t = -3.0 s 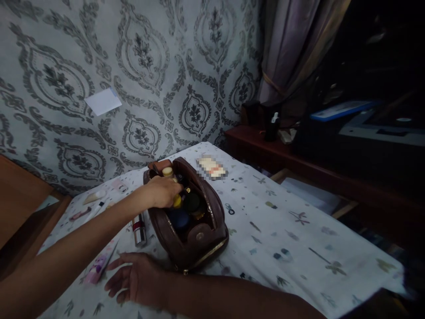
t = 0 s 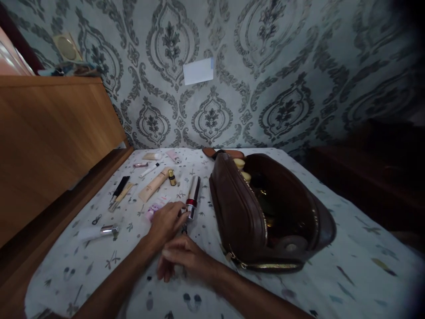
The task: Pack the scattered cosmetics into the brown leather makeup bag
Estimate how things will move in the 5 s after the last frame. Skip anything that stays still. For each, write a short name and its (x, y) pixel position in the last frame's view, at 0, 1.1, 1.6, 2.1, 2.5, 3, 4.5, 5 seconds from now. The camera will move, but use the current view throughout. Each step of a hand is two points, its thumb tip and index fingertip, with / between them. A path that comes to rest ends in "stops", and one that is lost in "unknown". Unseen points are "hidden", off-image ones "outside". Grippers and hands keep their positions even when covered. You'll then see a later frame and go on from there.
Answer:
pink floral cream tube: (156, 211) (170, 224) (166, 228) (171, 220) (167, 220) (164, 223) (165, 226) (165, 226)
slim beige tube with silver cap: (122, 196) (122, 196) (122, 196) (125, 192) (143, 186) (165, 211) (162, 208) (162, 208)
left hand: (186, 212)/(185, 212) (166, 218)/(168, 214) (112, 206)/(113, 207) (124, 201)/(120, 205) (138, 202)/(140, 203) (148, 208)/(151, 206) (121, 194)/(119, 195) (114, 192)/(114, 193)
right hand: (165, 250)/(159, 273) (171, 220)/(166, 228) (171, 225)/(163, 237) (176, 226)/(169, 224) (170, 226)/(171, 224) (170, 228)/(170, 223) (170, 229)/(168, 219) (169, 230)/(169, 219)

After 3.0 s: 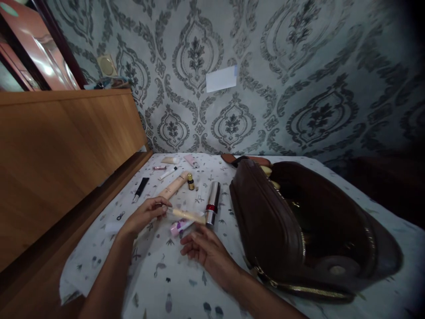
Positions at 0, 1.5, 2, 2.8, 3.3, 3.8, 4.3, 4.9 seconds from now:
black tube with silver cap: (141, 189) (142, 186) (141, 187) (178, 218) (181, 209) (248, 171) (312, 175) (319, 190)
left hand: (170, 209)/(171, 207) (143, 194)/(141, 195) (136, 192)/(136, 192) (163, 211)/(160, 207) (168, 201)/(164, 203) (240, 149)/(232, 150) (316, 157)/(303, 150) (322, 176)/(315, 172)
right hand: (192, 231)/(190, 227) (192, 233)/(188, 223) (192, 233)/(189, 223) (200, 221)/(196, 226) (208, 213)/(194, 226) (212, 216)/(195, 226) (212, 218)/(196, 225) (212, 213)/(195, 225)

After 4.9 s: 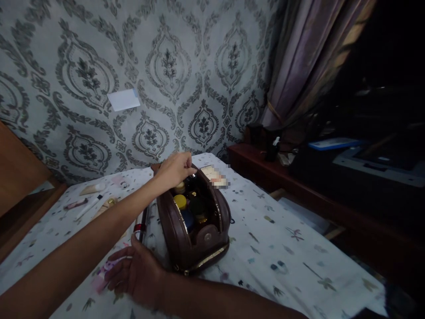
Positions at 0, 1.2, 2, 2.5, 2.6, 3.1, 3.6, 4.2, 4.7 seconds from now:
slim beige tube with silver cap: (97, 251) (97, 251) (97, 251) (97, 251) (97, 251) (97, 251) (107, 243) (106, 252) (109, 256)
left hand: (194, 170)/(191, 168) (191, 171)/(193, 174) (191, 171)/(191, 175) (182, 160)/(178, 171) (175, 161)/(168, 175) (95, 229)/(97, 231) (95, 255)/(102, 249) (99, 266)/(100, 266) (83, 280)/(87, 269)
right hand: (137, 233)/(111, 260) (134, 238)/(108, 261) (133, 241)/(108, 263) (134, 239)/(108, 262) (133, 239)/(110, 260) (128, 234)/(108, 261) (129, 233)/(110, 263) (113, 249)/(109, 261) (122, 244)/(111, 249)

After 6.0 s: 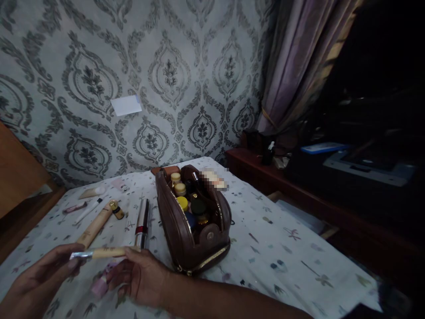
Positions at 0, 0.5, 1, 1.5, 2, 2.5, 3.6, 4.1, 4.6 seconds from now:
slim beige tube with silver cap: (105, 253) (127, 223) (155, 185) (199, 178) (204, 187) stops
right hand: (125, 246)/(111, 258) (123, 249)/(109, 257) (123, 248)/(108, 266) (119, 253)/(111, 267) (119, 254)/(109, 268) (118, 253)/(109, 273) (117, 256)/(109, 272) (120, 255)/(111, 271) (120, 253)/(111, 267)

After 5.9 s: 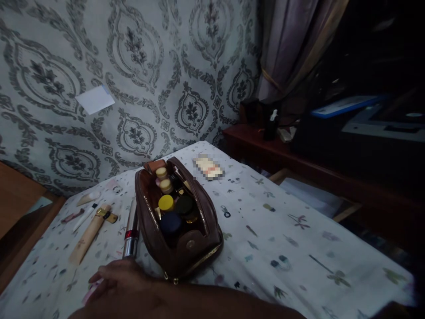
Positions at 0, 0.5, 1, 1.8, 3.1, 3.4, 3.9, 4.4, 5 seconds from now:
white tube with silver pump cap: hidden hidden outside outside outside outside outside (43, 314) (36, 313)

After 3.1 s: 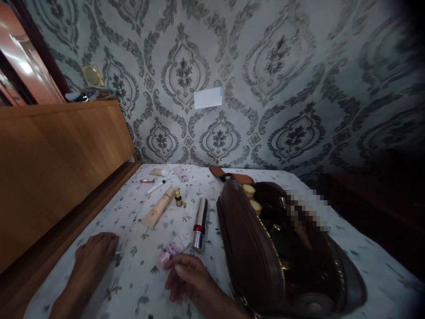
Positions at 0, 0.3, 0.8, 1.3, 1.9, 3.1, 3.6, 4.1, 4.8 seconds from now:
white tube with silver pump cap: (112, 257) (104, 258) (115, 252) (131, 248) (129, 244) (129, 244) (129, 244) (129, 244) hidden
slim white tube with black cap: (155, 187) (155, 187) (155, 187) (155, 187) (155, 187) hidden hidden (137, 202) (167, 230)
left hand: (115, 238)/(118, 239) (109, 242)/(109, 245) (118, 236)/(116, 248) (137, 232)/(135, 242) (143, 198)/(143, 200) unknown
right hand: (176, 264)/(166, 268) (169, 273)/(162, 279) (159, 298)/(154, 300) stops

